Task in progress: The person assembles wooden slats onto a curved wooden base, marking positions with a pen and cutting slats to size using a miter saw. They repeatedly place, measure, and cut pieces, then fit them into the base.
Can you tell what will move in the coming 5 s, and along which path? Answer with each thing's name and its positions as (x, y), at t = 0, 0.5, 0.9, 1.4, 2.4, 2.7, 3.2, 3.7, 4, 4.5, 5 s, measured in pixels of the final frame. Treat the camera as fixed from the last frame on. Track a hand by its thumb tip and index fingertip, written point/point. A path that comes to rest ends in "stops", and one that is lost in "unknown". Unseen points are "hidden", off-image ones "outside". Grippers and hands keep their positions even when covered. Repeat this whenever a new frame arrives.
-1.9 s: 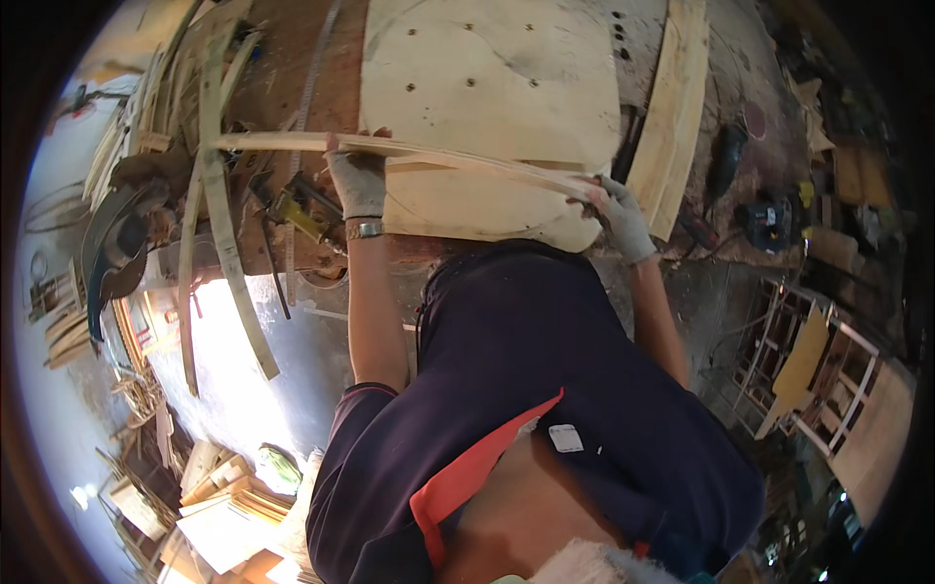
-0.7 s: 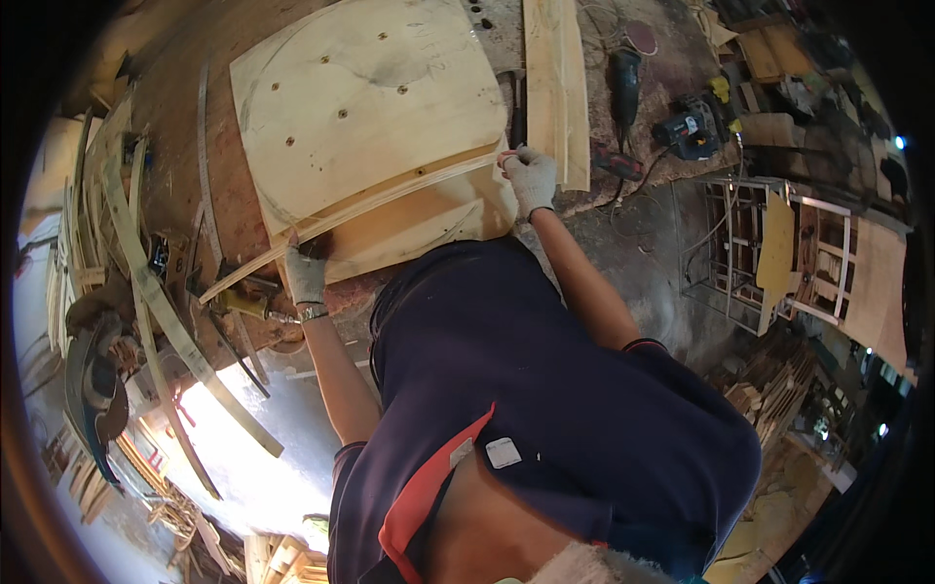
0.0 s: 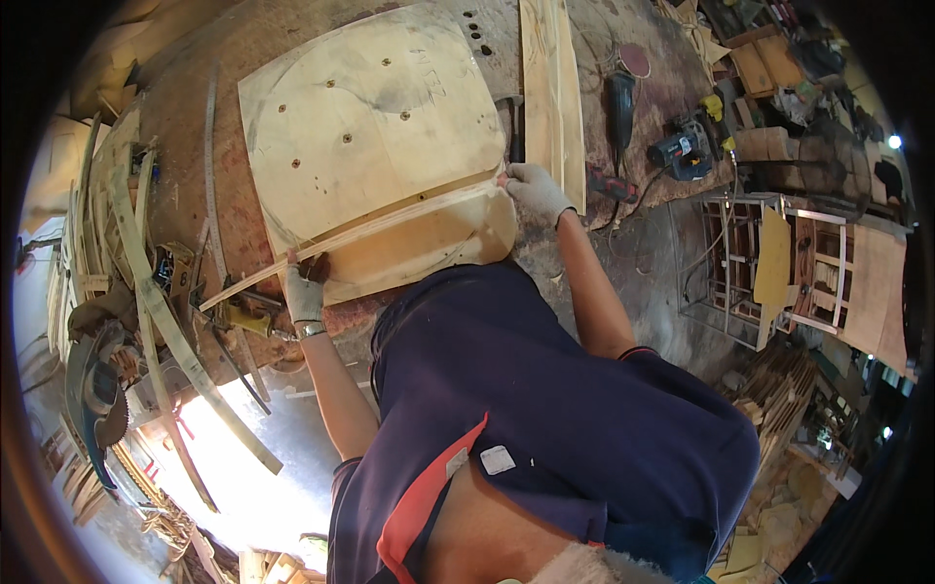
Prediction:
curved wooden slat: (355, 231) (353, 241) (344, 241) (334, 240) (341, 215) (361, 201) stops
left hand: (287, 251)/(304, 247) (287, 257)/(300, 249) (294, 255)/(301, 242) (295, 246)/(301, 253) (310, 248)/(269, 240) (282, 237)/(274, 222) (277, 246)/(273, 237) (281, 247)/(265, 223) (280, 244)/(262, 213) stops
right hand: (499, 183)/(502, 187) (508, 158)/(515, 169) (493, 139)/(508, 148) (504, 117)/(509, 125) (522, 99)/(519, 100) (516, 95)/(511, 99) (509, 111)/(503, 115) (509, 113)/(498, 113) (506, 118)/(498, 119) (502, 121)/(496, 121) (498, 122)/(501, 136)

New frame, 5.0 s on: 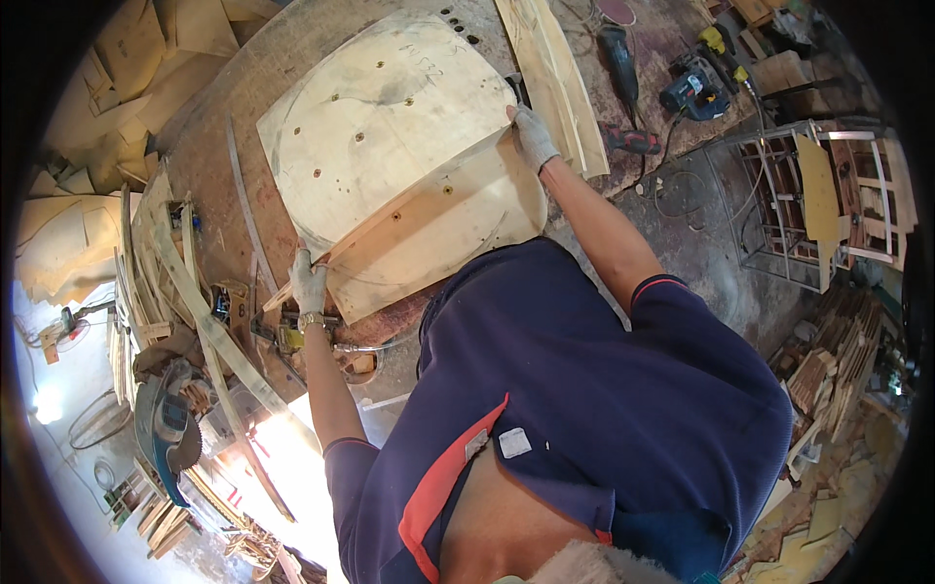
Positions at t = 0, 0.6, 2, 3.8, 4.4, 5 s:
curved wooden slat: (389, 209) (388, 212) (388, 211) (382, 225) (361, 238) (366, 229)
blue-capped pen: hidden hidden hidden hidden (431, 205) (347, 199)
left hand: (324, 260)/(298, 236) (319, 265)/(308, 247) (324, 262)/(310, 240) (428, 245)/(415, 232) (394, 195)/(415, 190) (379, 173)/(360, 169)

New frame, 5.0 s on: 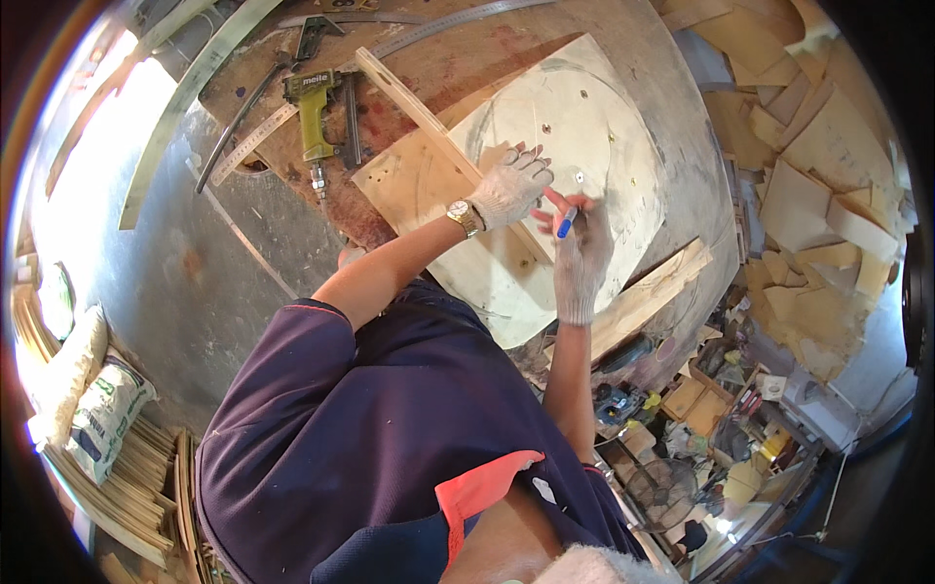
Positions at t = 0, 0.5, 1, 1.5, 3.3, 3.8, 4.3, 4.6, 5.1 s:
curved wooden slat: (470, 175) (474, 179) (474, 182) (464, 166) (473, 180) (435, 211) (518, 156) (509, 166) (506, 184)
blue-capped pen: (565, 223) (475, 115) (470, 120) (572, 167) hidden hidden hidden hidden hidden
left hand: (541, 194)/(545, 174) (544, 187)/(549, 163) (543, 191)/(551, 171) (537, 188)/(544, 168) (415, 116)/(419, 102) (386, 194)/(378, 171) (387, 185)/(370, 168) (428, 202)/(405, 202) (438, 216)/(420, 226)
right hand: (571, 207)/(560, 200) (462, 113)/(477, 121) (459, 117)/(475, 121) (561, 155)/(562, 160) unknown

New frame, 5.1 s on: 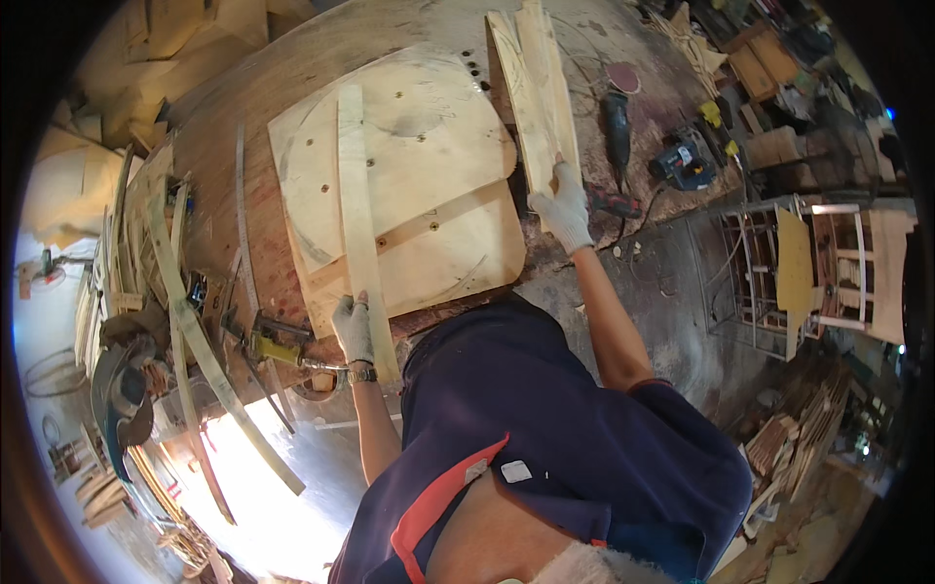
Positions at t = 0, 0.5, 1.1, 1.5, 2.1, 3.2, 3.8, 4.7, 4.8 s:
curved wooden slat: (356, 226) (338, 226) (353, 219) (374, 203) (368, 210) (370, 211) (383, 196) (400, 200) (402, 198)
curved wooden slat: (549, 109) (407, 173) (406, 177) (381, 196) (379, 204) (378, 204) (387, 191) (405, 194) (406, 193)
pair of curved wooden slats: (523, 114) (523, 114) (523, 114) (523, 114) (548, 100) (503, 121) (400, 180) (414, 185) (412, 186)
left hand: (363, 290)/(366, 306) (356, 277)/(359, 292) (387, 273)/(373, 272) (419, 250)/(410, 250) (414, 256)/(403, 248) (417, 255)/(407, 247) (445, 233)/(412, 245) (468, 242)/(446, 235) (470, 250)/(453, 247)
right hand: (531, 196)/(557, 163) (507, 261)/(478, 237) (483, 275)/(462, 265) (445, 302)/(444, 275) (532, 203)/(551, 170) (525, 209)/(544, 193) (462, 256)/(465, 226) (435, 210)/(434, 199) (430, 216)/(439, 198)

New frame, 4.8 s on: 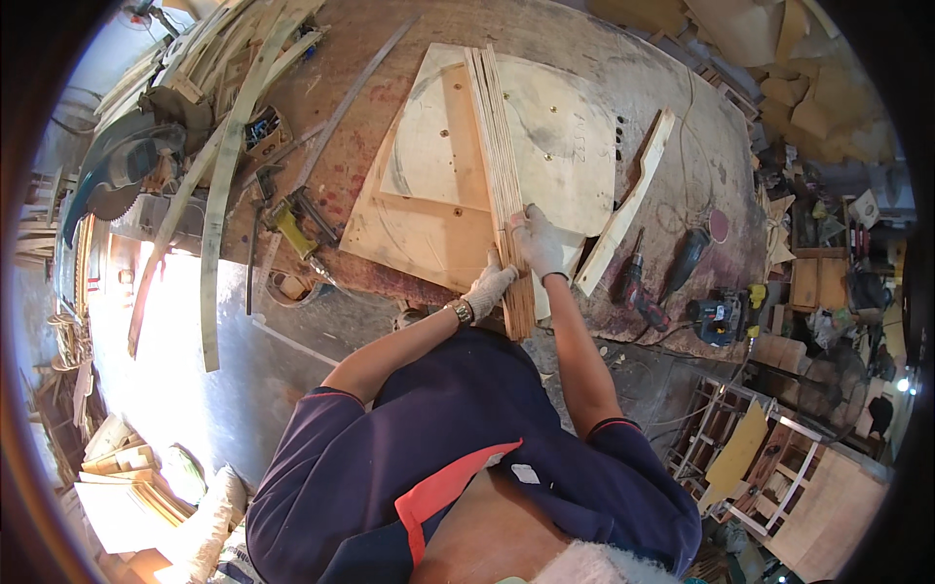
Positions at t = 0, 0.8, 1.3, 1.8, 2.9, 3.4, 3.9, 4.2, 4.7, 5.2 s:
curved wooden slat: (497, 190) (515, 199) (528, 203) (510, 214) (507, 202) (529, 213) (555, 237) (570, 241) stops
curved wooden slat: (503, 188) (522, 197) (535, 201) (518, 214) (515, 203) (537, 212) (562, 237) (577, 241) stops
pair of curved wooden slats: (513, 187) (519, 191) (535, 195) (516, 209) (516, 197) (538, 201) (561, 219) (575, 223) stops
long stained wooden strip: (224, 164) (209, 199) (191, 203) (208, 150) (302, 181) (367, 120) stops
long narrow wooden strip: (187, 185) (187, 185) (186, 203) (219, 153) (308, 171) (379, 86) stops
left hand: (520, 270)/(502, 258) (230, 222)/(206, 228) (196, 231)/(181, 233) (176, 240)/(172, 235) (286, 225)/(283, 221) (309, 60)/(293, 61) (282, 43)/(279, 40) (289, 41)/(280, 43) (316, 59)/(315, 51) (264, 21)/(261, 21)
right hand: (511, 221)/(526, 213) (511, 304)/(541, 288) (510, 307)/(546, 289) (502, 306)/(538, 289) (494, 307)/(529, 290) (500, 319)/(541, 309) (507, 333)/(550, 335) stops

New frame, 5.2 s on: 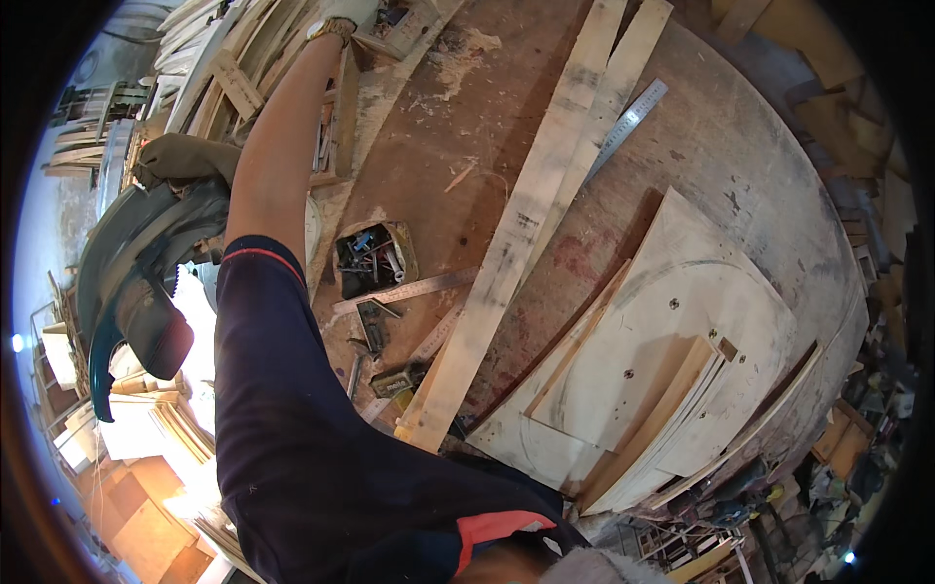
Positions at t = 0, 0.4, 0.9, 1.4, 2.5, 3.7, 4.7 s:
curved wooden slat: (669, 426) (668, 432) (669, 430) (648, 416) (455, 481) (224, 333) (197, 296)
curved wooden slat: (675, 429) (673, 435) (675, 433) (654, 420) (468, 483) (222, 328) (197, 292)
pair of curved wooden slats: (685, 435) (683, 440) (685, 438) (660, 425) (481, 487) (219, 323) (197, 286)
small blue glue bottle: (443, 50) (419, 32) (388, 10) (388, 10) hidden hidden hidden
left hand: outside (385, 4)/(376, 5) (479, 56)/(477, 42) (401, 58)/(377, 28) (343, 471)/(387, 467) (214, 417)/(208, 401) (185, 309)/(182, 291)
right hand: (583, 489)/(614, 499) (582, 490)/(612, 502) (584, 487)/(615, 498) (575, 490)/(607, 498) (451, 536)/(474, 536) (274, 398)/(280, 384) (260, 258)/(270, 243)

